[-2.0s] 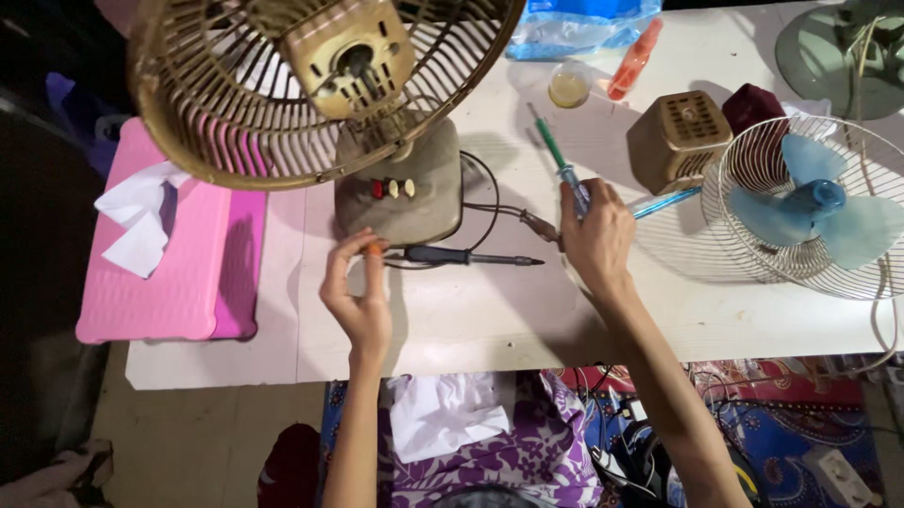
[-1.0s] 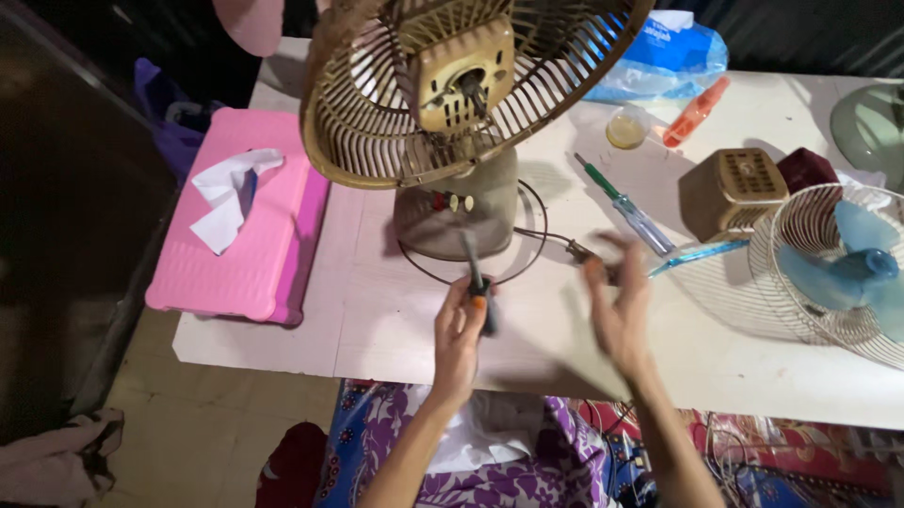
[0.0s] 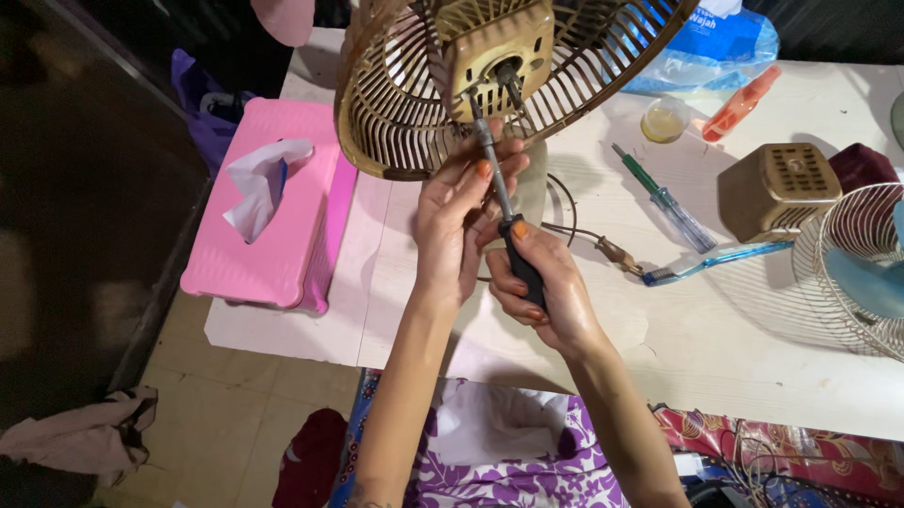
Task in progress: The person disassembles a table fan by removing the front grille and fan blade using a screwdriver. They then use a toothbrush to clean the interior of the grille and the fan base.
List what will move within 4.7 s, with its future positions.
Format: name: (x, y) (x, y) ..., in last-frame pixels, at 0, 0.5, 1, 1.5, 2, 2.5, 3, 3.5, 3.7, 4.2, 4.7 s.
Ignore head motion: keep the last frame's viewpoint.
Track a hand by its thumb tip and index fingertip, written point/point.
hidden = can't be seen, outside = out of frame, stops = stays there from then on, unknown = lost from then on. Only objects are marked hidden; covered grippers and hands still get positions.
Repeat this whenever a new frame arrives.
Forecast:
black-handled screwdriver: (508, 222) (506, 215) (510, 214) (516, 203) (514, 204) (512, 204) (518, 201) (508, 203) (496, 205) (491, 205) (480, 208)
left hand: (484, 165)/(495, 123) (484, 165)/(492, 121) (485, 156)/(487, 118) (481, 143)/(487, 107) (496, 155)/(491, 113) (490, 158)/(487, 109) (485, 152)/(488, 123) (502, 181)/(501, 142) (493, 169)/(502, 138) (478, 165)/(496, 132) (464, 167)/(491, 130)
right hand: (521, 227)/(487, 243) (510, 223)/(475, 235) (535, 227)/(479, 230) (549, 213)/(509, 229) (543, 213)/(497, 246) (530, 220)/(519, 255) (564, 208)/(491, 238) (504, 238)/(495, 245) (520, 234)/(496, 236) (501, 251)/(470, 257) (505, 248)/(455, 251)

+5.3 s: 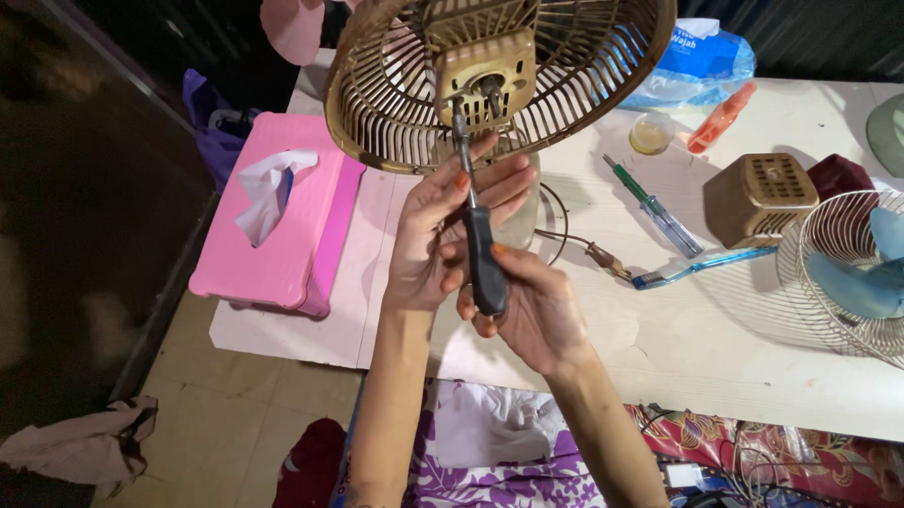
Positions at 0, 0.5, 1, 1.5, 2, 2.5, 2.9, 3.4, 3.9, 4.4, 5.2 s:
black-handled screwdriver: (476, 212) (475, 212) (471, 216) (464, 222) (472, 224) (485, 226) (481, 228) (489, 225) (478, 229) stops
left hand: (468, 179)/(495, 136) (463, 174)/(483, 136) (473, 182)/(460, 145) (462, 181)/(470, 156) (455, 179)/(463, 147) (465, 178)/(476, 144) (476, 179)/(484, 153) (477, 177)/(474, 147) (467, 178)/(475, 149) (466, 168)/(478, 131) (466, 170)/(472, 140)
right hand: (505, 242)/(451, 253) (500, 247)/(448, 258) (477, 253)/(452, 269) (475, 273)/(453, 271) (499, 263)/(451, 248) (517, 258)/(464, 239) (524, 248)/(463, 248) (526, 255)/(483, 236) (487, 266)/(465, 240) (512, 257)/(466, 230) (504, 263)/(472, 232)

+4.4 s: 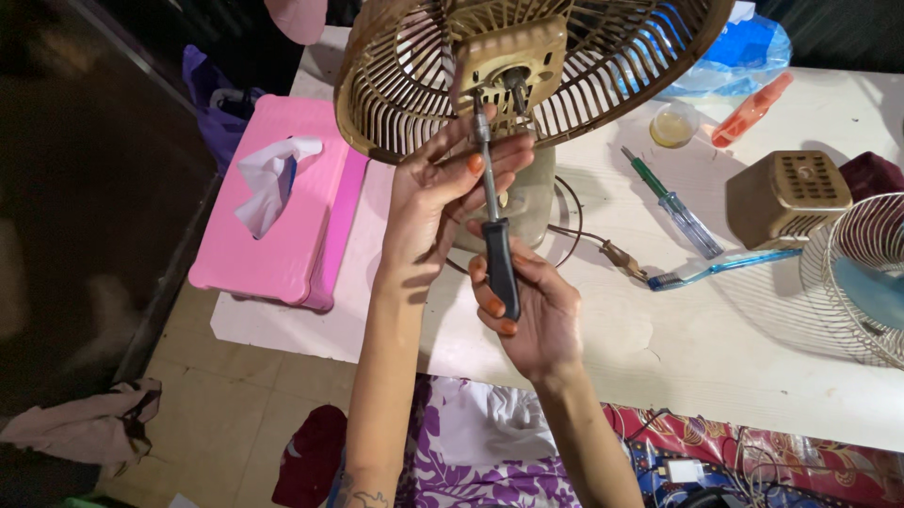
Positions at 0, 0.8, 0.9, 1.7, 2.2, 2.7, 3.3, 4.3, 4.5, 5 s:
black-handled screwdriver: (494, 222) (491, 225) (491, 225) (492, 224) (495, 221) (495, 222) (490, 224) (534, 260) (533, 271) (562, 281)
brown rear fan grille: (514, 59) (514, 59) (514, 59) (514, 59) (514, 59) (514, 59) (514, 59) (519, 59) (522, 68) (531, 78)
left hand: (478, 157)/(492, 115) (478, 159)/(485, 124) (478, 158)/(485, 125) (477, 159)/(485, 120) (473, 152)/(490, 112) (489, 172)/(499, 132) (482, 168)/(491, 134) (482, 111)/(480, 102) (477, 115)/(478, 108) (472, 107)/(474, 101)
right hand: (524, 254)/(475, 223) (515, 259)/(482, 224) (515, 260)/(482, 224) (512, 257)/(479, 224) (528, 270)/(469, 248) (541, 264)/(473, 252) (534, 257)/(481, 243) (554, 284)/(526, 277) (552, 294)/(524, 287) (566, 304)/(569, 298)

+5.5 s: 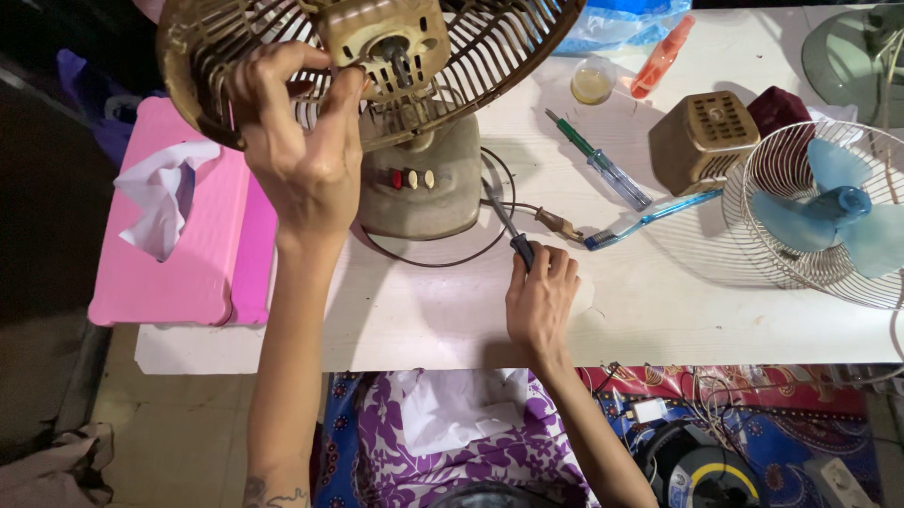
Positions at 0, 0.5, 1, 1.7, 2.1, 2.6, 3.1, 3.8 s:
green screwdriver with clear handle: (597, 159) (595, 152) (600, 185) (454, 139) (457, 136) (436, 118) (453, 144) (450, 147)
brown rear fan grille: (379, 35) (387, 23) (394, 15) (389, 14) (383, 14) (394, 19) (401, 15) (410, 27)
left hand: (353, 79)/(351, 70) (360, 74)/(330, 68) (350, 78)/(321, 63) (328, 76)/(302, 63) (332, 78)/(302, 63) (333, 79)/(308, 60) (338, 83)/(315, 70) (361, 97)/(339, 81)
right hand: (518, 258)/(533, 243) (591, 178)/(625, 142) (608, 202)/(613, 201) (472, 159)/(479, 151) (470, 160)/(490, 147) (457, 135)/(461, 130) (471, 160)/(472, 166) (463, 156)/(461, 161)

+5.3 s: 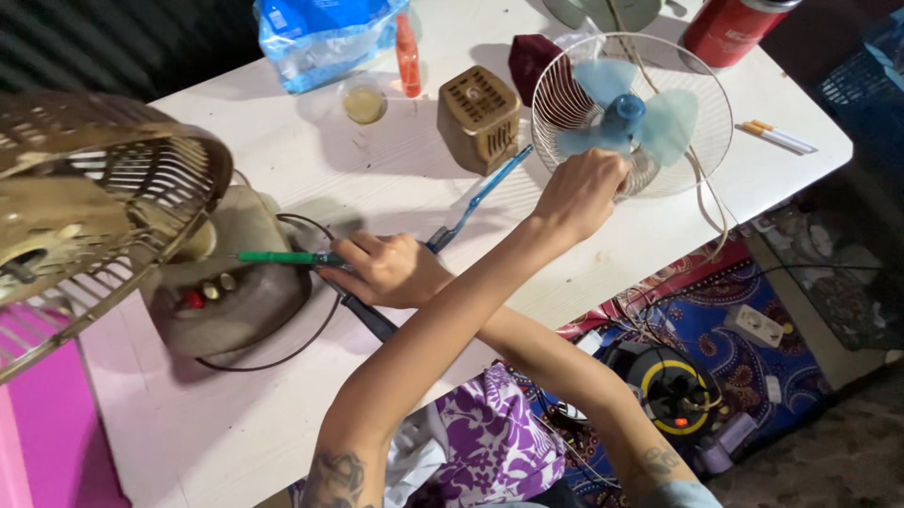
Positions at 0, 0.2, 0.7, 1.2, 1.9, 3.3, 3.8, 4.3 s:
green screwdriver with clear handle: (322, 258) (327, 254) (329, 251) (311, 273) hidden (318, 232) (328, 247) (319, 250)
brown rear fan grille: (64, 226) (64, 226) (64, 226) (64, 226) (257, 405) (312, 430) outside outside
left hand: (603, 179)/(619, 178) (614, 175)/(625, 181) (606, 146)/(620, 146) outside outside (299, 507)/outside outside outside
right hand: (327, 276)/(343, 255) (332, 271)/(347, 246) (329, 269)/(346, 245) (319, 289)/(324, 265) (339, 263)/(338, 247) (320, 240)/(329, 238) (334, 256)/(346, 256) (329, 260)/(337, 261)

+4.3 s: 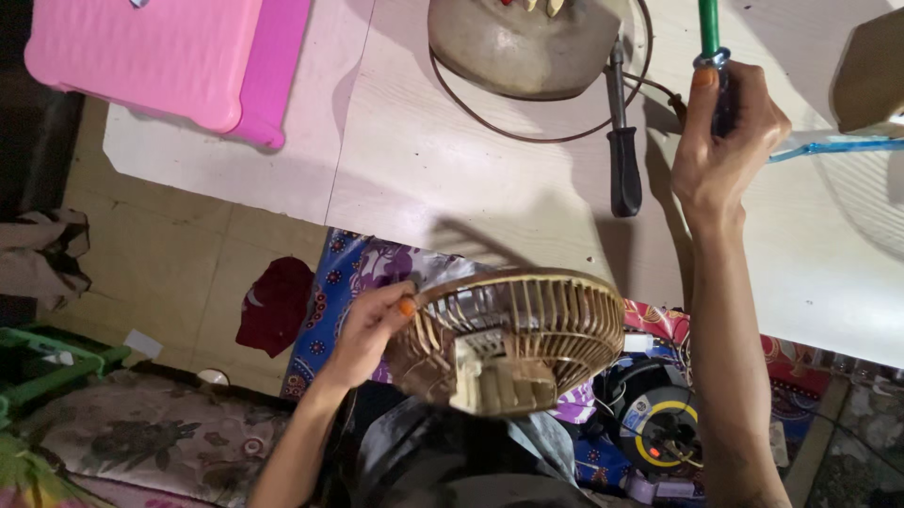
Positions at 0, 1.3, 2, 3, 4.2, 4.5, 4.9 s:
green screwdriver with clear handle: (712, 59) (657, 378) (738, 358) (675, 336) (675, 386) (668, 385) (667, 384)
brown rear fan grille: (504, 343) (449, 186) (453, 182) (540, 181) (539, 203) stops
left hand: (413, 303)/(412, 324) (315, 289)/(355, 286) (518, 308)/(468, 289) (525, 302)/(521, 285) (523, 320)/(513, 303) (522, 320)/(515, 303) (520, 323)/(514, 310)
right hand: (715, 80)/(705, 87) (670, 413)/(671, 379) (791, 342)/(698, 365) (635, 337)/(645, 326) (619, 370)/(636, 365) (608, 372)/(630, 365) (612, 367)/(629, 365)

